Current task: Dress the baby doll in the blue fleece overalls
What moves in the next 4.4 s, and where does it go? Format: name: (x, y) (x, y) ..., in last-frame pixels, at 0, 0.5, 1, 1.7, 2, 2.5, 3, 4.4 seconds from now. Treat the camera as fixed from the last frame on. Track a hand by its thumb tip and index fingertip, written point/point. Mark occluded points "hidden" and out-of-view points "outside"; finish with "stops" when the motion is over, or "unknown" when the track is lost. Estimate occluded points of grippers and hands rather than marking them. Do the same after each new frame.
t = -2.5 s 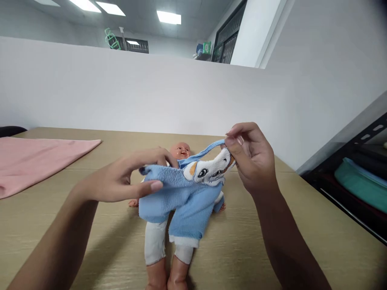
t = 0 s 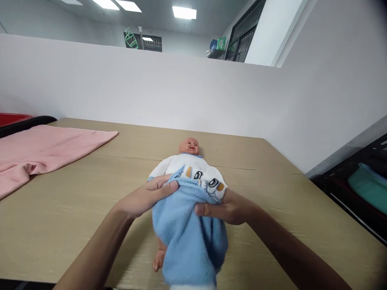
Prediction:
blue fleece overalls: (190, 228) (185, 245) (179, 240) (179, 259) (175, 266) (172, 268) (179, 245) (192, 237)
left hand: (177, 185)/(181, 197) (154, 218)/(168, 223) (160, 256)/(167, 244) (155, 243)/(156, 242) (152, 252)/(151, 255) (148, 265)/(159, 229) (149, 235)/(156, 216) (187, 223)/(194, 212)
right hand: (192, 211)/(175, 186) (201, 267)/(171, 223) (173, 265)/(162, 235) unknown

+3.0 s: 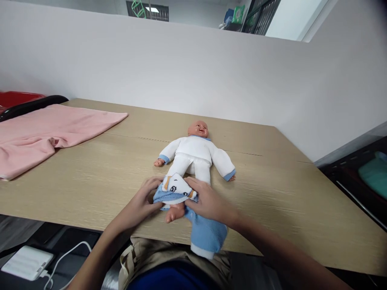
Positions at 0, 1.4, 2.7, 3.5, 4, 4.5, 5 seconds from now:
blue fleece overalls: (190, 209) (204, 203) (210, 198) (215, 196) (213, 216) (213, 216) (211, 204)
left hand: (164, 200)/(170, 186) (200, 190)/(205, 184) (209, 189)/(214, 188) (214, 200)/(220, 199) (203, 208)/(208, 199) (206, 206)/(210, 201) (208, 206)/(201, 203)
right hand: (184, 201)/(174, 190) (218, 203)/(213, 194) (226, 214)/(223, 217) (222, 203)/(223, 199) (226, 226)/(221, 221) (224, 230)/(222, 213) (222, 210)/(221, 204)

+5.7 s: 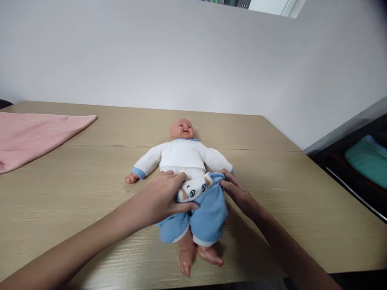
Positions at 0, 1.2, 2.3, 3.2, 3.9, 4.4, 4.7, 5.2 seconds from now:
blue fleece overalls: (197, 209) (189, 180) (188, 178) (188, 177) (189, 179) (186, 179) (184, 175) (182, 174)
baby doll: (184, 173) (184, 173) (184, 173) (186, 164) (187, 164) (185, 163) (183, 160) (181, 160)
left hand: (198, 208)/(186, 189) (171, 156)/(165, 164) unknown
right hand: (218, 181)/(214, 183) (199, 154)/(203, 162) (201, 151)/(205, 158) (207, 154)/(202, 154) (210, 159)/(208, 161) (209, 157)/(208, 158) (204, 153)/(204, 156) (181, 136)/(176, 129)

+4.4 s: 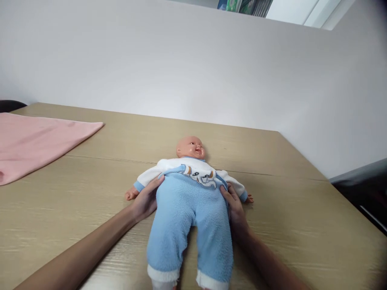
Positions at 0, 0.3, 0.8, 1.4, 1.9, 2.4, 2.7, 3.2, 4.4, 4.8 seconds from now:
blue fleece overalls: (193, 213) (190, 211) (189, 210) (188, 214) (187, 219) (183, 216) (184, 216) (188, 215) (190, 211) (189, 210)
baby doll: (192, 192) (191, 191) (188, 191) (189, 193) (188, 196) (185, 194) (185, 195) (188, 193) stops
left hand: (165, 176)/(172, 175) (163, 177)/(171, 174) (164, 177)/(163, 177) (157, 187)/(157, 186) (146, 179)/(145, 177) (156, 162)/(153, 168) (155, 162)/(154, 166) (163, 161)/(160, 166) (161, 177)/(160, 169) (174, 165)/(170, 161)
right hand: (220, 187)/(219, 187) (216, 185)/(215, 185) (191, 162)/(186, 154) (157, 159)/(145, 158) (169, 167)/(158, 164) (164, 165)/(158, 167) (165, 165)/(170, 167) (166, 164)/(173, 166) (209, 169)/(209, 171) (232, 193)/(231, 176)

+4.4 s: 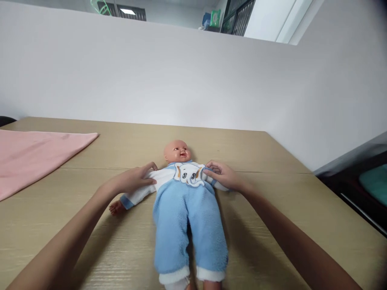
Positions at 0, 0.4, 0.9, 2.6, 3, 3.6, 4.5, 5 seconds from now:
left hand: (158, 181)/(157, 174) (171, 169)/(166, 165) (214, 178)/(214, 176) (201, 160)/(201, 158) (198, 163)/(201, 161) (204, 167)/(198, 164) (206, 179)/(204, 174) (164, 195)/(165, 194)
right hand: (204, 170)/(204, 172) (227, 191)/(225, 175) (227, 169)/(232, 161) unknown

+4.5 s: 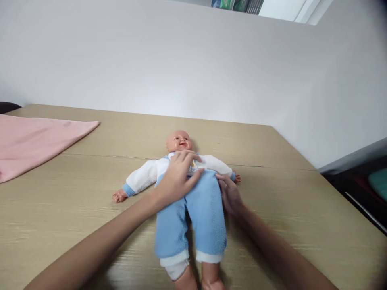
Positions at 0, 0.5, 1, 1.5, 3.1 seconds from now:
blue fleece overalls: (189, 201) (189, 202) (193, 205) (191, 204) (159, 213)
baby doll: (186, 185) (186, 185) (190, 187) (188, 186) (164, 175)
left hand: (202, 169)/(200, 164) (160, 183)/(161, 183) (166, 184)/(162, 189) (166, 187)/(163, 185) unknown
right hand: (215, 174)/(206, 173) (212, 171)/(212, 176) (215, 170)/(212, 176) (224, 175)/(230, 162) (178, 191)/(179, 179)

